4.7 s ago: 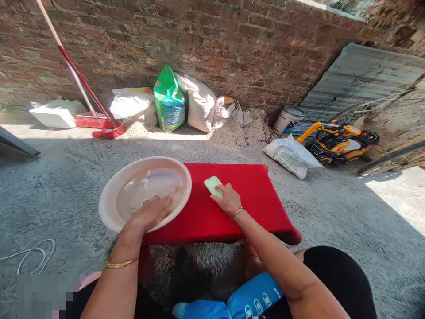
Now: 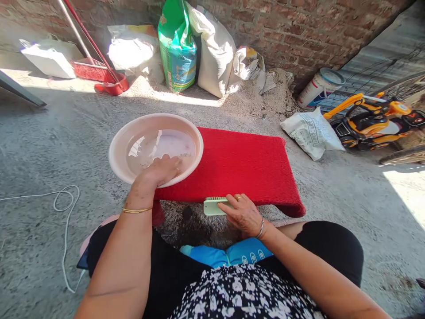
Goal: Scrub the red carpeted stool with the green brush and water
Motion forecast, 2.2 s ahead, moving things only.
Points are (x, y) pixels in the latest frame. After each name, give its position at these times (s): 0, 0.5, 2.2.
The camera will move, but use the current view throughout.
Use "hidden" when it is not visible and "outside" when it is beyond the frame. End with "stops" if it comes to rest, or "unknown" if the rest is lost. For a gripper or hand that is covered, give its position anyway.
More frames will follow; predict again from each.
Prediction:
light green scrub brush: (216, 206) hidden (256, 151)

